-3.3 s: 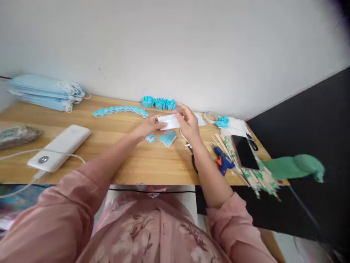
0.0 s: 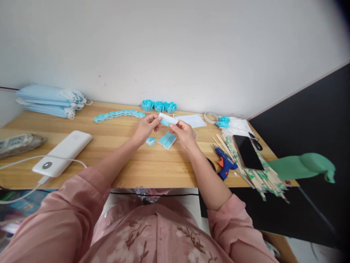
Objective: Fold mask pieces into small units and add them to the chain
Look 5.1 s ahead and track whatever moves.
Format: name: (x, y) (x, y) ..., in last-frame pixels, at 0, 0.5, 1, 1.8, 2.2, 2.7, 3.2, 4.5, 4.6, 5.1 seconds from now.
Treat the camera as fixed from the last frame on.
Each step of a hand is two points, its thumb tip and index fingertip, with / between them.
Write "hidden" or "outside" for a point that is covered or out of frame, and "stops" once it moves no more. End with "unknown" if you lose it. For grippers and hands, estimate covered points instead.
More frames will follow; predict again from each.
small blue and white mask piece: (168, 120) (164, 120) (160, 118) (162, 120) stops
left hand: (163, 117)/(160, 123) (166, 121)/(163, 128) (160, 118)/(161, 122) (164, 120)/(160, 129) (165, 121)/(160, 130) (165, 124)/(165, 130) stops
right hand: (169, 124)/(171, 126) (167, 125)/(168, 126) (170, 127)/(168, 118) (169, 127)/(163, 127) (168, 127)/(166, 126) (168, 127)/(168, 128) stops

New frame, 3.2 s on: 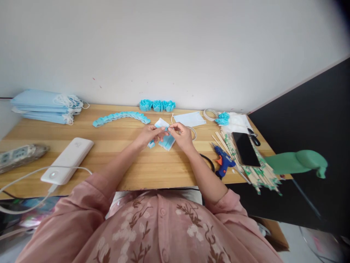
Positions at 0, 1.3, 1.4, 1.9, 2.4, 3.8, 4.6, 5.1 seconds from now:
small blue and white mask piece: (162, 125) (161, 124) (162, 124) (162, 124) (163, 126) (168, 129) (164, 133) (164, 132)
right hand: (169, 129)/(169, 130) (168, 129)/(169, 129) (168, 129)/(170, 128) (169, 129)/(169, 130) (171, 126)/(169, 122) (170, 127)/(170, 126) (169, 130)/(169, 129) (170, 131)/(167, 128)

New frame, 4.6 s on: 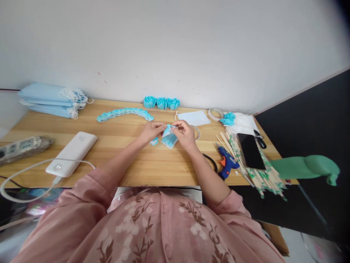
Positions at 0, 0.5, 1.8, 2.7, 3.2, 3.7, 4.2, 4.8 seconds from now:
small blue and white mask piece: (167, 131) (167, 130) (166, 130) (166, 130) (166, 129) (169, 129) (168, 120) (170, 119)
left hand: (167, 126)/(164, 133) (167, 125)/(164, 131) (168, 124)/(163, 131) (168, 124)/(163, 132) (168, 124)/(165, 128) (170, 126)/(166, 130) (167, 122)/(163, 125) (168, 122)/(167, 128)

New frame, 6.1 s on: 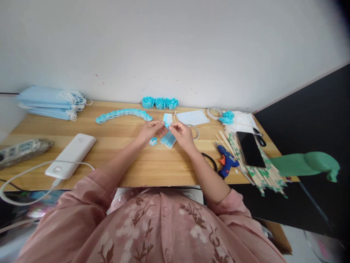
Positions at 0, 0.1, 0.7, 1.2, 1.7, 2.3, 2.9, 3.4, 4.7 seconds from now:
small blue and white mask piece: (168, 121) (168, 120) (168, 120) (168, 120) (170, 122) (169, 130) (166, 130) (165, 131) (170, 129)
left hand: (167, 123)/(167, 129) (166, 122)/(167, 129) (168, 124)/(167, 130) (167, 123)/(165, 129) (168, 126)/(165, 130) (170, 130)/(166, 134) (166, 125)/(163, 131) (168, 125)/(164, 131) (171, 131)/(168, 132)
right hand: (170, 127)/(170, 129) (170, 127)/(171, 129) (171, 126)/(173, 129) (169, 128)/(171, 119) (168, 129)/(169, 119) (172, 126)/(171, 125) (173, 129)/(170, 128) (171, 130)/(167, 129) (170, 128)/(171, 128)

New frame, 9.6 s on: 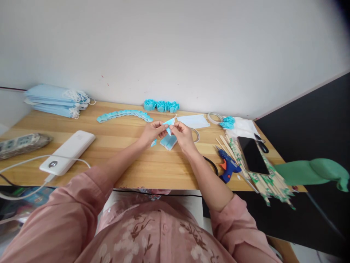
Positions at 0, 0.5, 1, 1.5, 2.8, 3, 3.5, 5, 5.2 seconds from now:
small blue and white mask piece: (170, 125) (170, 125) (170, 131) (164, 120) (168, 122) stops
left hand: (172, 125)/(166, 130) (169, 121)/(165, 129) (172, 128)/(167, 132) (165, 120)/(161, 125) (170, 123)/(165, 127) stops
right hand: (170, 125)/(172, 131) (170, 125)/(173, 130) (174, 123)/(176, 128) (169, 129)/(166, 124) (169, 126)/(171, 121) (170, 126)/(170, 127) (170, 126)/(172, 129) stops

